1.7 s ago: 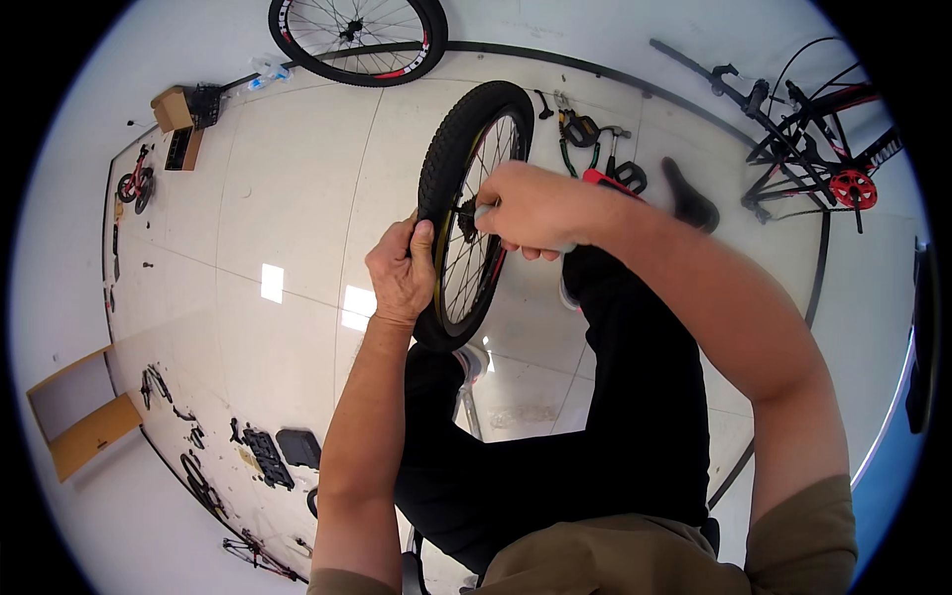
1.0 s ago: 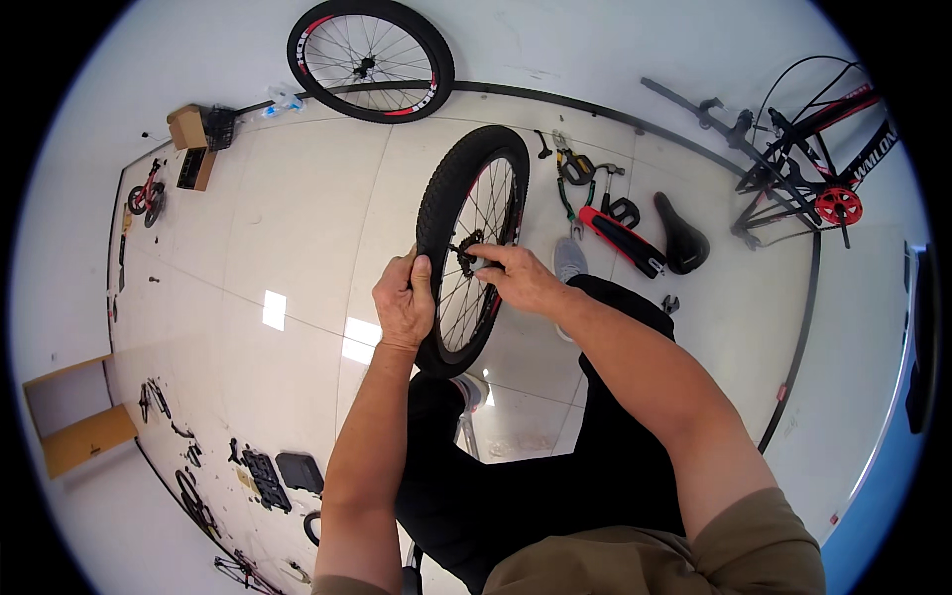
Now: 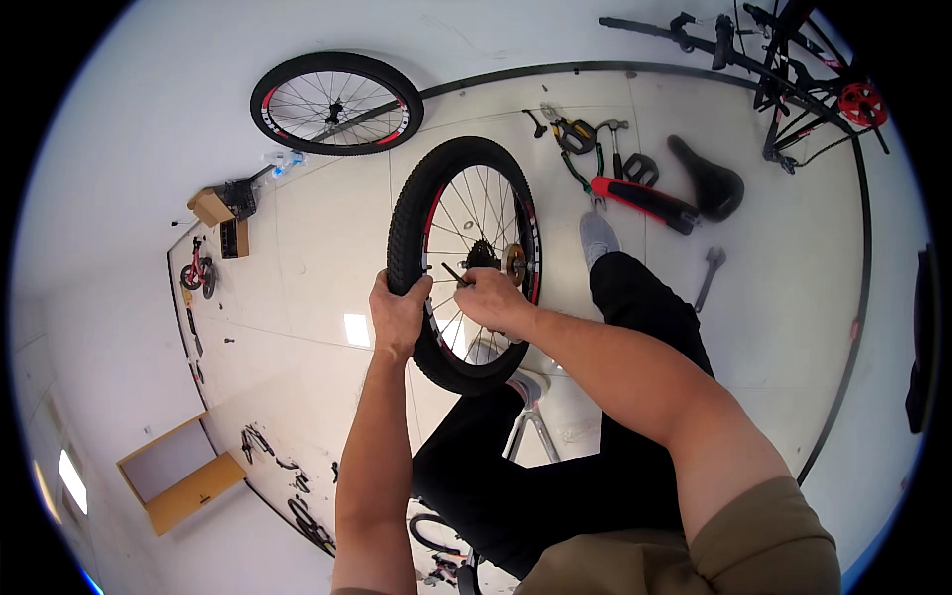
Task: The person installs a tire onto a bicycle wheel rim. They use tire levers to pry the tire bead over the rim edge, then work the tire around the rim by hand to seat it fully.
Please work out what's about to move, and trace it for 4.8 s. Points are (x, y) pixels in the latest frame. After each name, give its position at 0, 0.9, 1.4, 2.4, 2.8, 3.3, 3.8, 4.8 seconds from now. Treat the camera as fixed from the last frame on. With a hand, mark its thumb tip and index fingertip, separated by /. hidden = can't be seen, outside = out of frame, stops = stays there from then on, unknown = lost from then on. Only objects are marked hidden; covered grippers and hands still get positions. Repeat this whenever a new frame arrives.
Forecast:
bicycle wheel with black tire and gear cassette: (469, 262) (469, 281) (469, 281) (470, 290) (470, 294) stops
gray-handled screwdriver: (479, 300) (466, 317) (466, 319) (471, 327) (473, 334) (475, 341) stops
left hand: (427, 279)/(407, 270) (436, 320)/(419, 305) (438, 320)/(419, 303) (446, 331)/(425, 320) (452, 335)/(430, 326) (457, 346)/(438, 336) stops
right hand: (465, 295)/(461, 287) (452, 310)/(462, 315) (457, 313)/(460, 320) (465, 329)/(472, 329) (467, 333)/(473, 338) (467, 343)/(471, 343) (473, 342)/(475, 342) (465, 346)/(464, 347)

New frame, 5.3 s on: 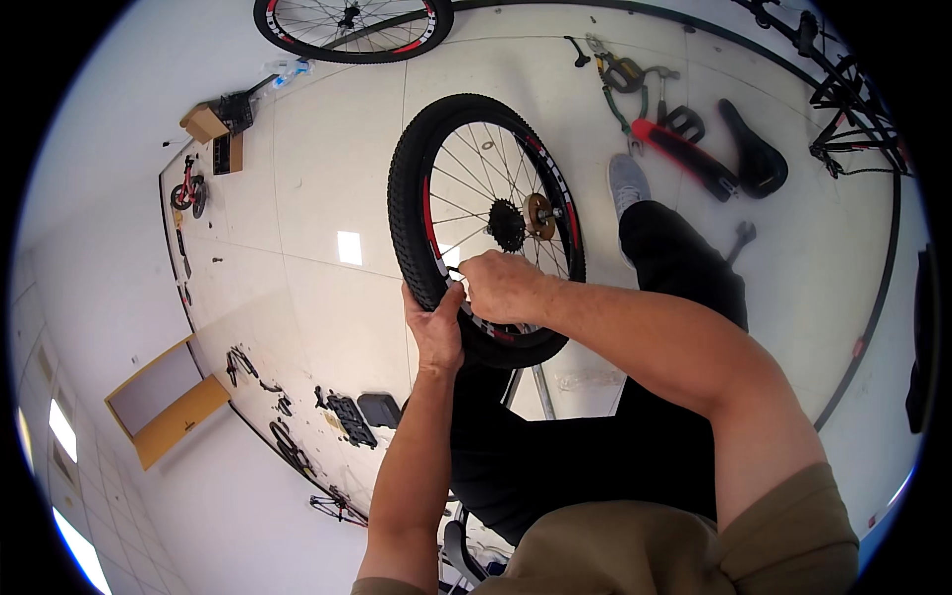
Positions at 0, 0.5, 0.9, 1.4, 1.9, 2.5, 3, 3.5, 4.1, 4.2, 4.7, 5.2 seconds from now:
bicycle wheel with black tire and gear cassette: (489, 229) (487, 229) (491, 227) (486, 228) (487, 226) (481, 223) (494, 207) (503, 197) (445, 186) (449, 183) (449, 180) (448, 188)
gray-handled screwdriver: (485, 284) (486, 284) (490, 275) (505, 306) (513, 297) (512, 246) (499, 250) (496, 256) (470, 218) (480, 215) (459, 198) (456, 197)
left hand: (459, 285)/(437, 272) (461, 285)/(440, 274) (462, 283)/(442, 273) (445, 281)/(426, 269) (440, 281)/(440, 271) (437, 259)/(443, 251) (450, 237)/(453, 230) (454, 229)/(458, 226) (395, 207)/(389, 194) (397, 204)/(390, 192) (398, 181)/(377, 196) (387, 180)/(393, 208)
right hand: (476, 295)/(479, 287) (481, 293)/(478, 285) (475, 279)/(479, 278) (457, 279)/(469, 285) (460, 281)/(478, 282) (482, 221)/(480, 223) (459, 245)/(467, 213) (453, 212)/(448, 211) (453, 203)/(441, 187) (457, 206)/(449, 188) (461, 218)/(462, 196) (470, 204)/(473, 198)

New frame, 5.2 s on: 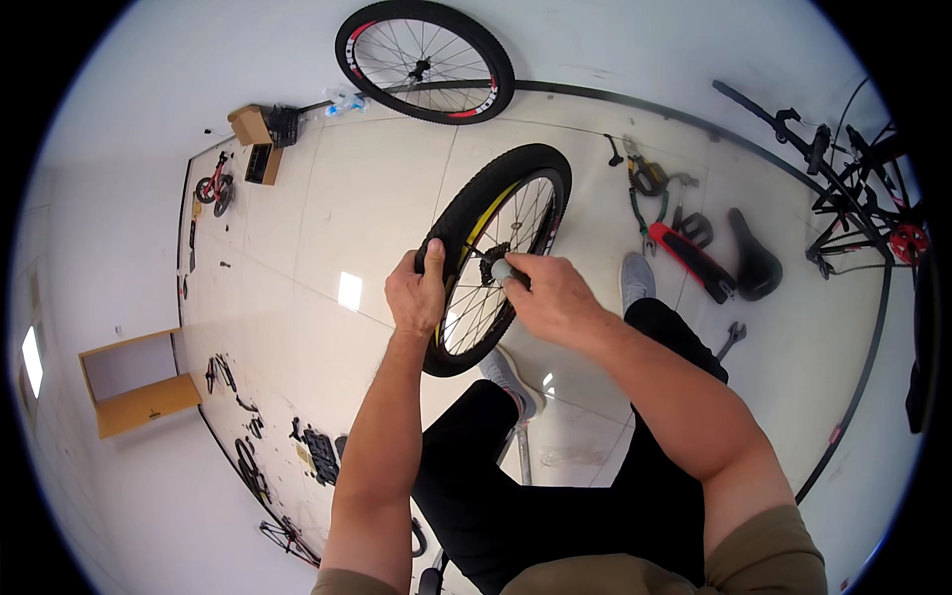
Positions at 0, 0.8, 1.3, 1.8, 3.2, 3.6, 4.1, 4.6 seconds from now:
gray-handled screwdriver: (500, 269) (503, 279) (501, 279) (490, 276) (499, 293) (494, 304) (492, 302) (503, 276)
left hand: (440, 239)/(433, 264) (443, 246)/(442, 269) (436, 244)/(439, 268) (441, 256)/(432, 267) (458, 288)/(414, 250) (463, 297)/(418, 257) (462, 303)/(426, 268) (445, 300)/(420, 270)
right hand: (512, 279)/(513, 273) (507, 287)/(520, 284) (507, 293)/(509, 283) (496, 286)/(496, 279) (463, 273)/(465, 279) (457, 291)/(470, 283) (468, 287)/(472, 286) (468, 246)/(482, 253)

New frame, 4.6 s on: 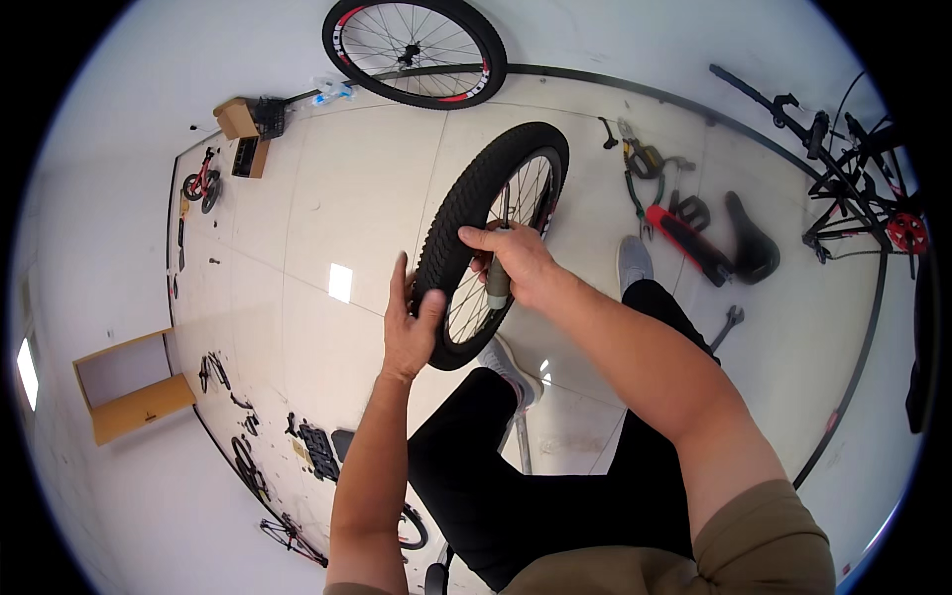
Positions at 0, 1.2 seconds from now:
bicycle wheel with black tire and gear cassette: (489, 242) (462, 276)
left hand: (440, 288)/(413, 258) (445, 276)/(474, 262)
right hand: (463, 231)/(477, 239) (456, 263)/(464, 259)

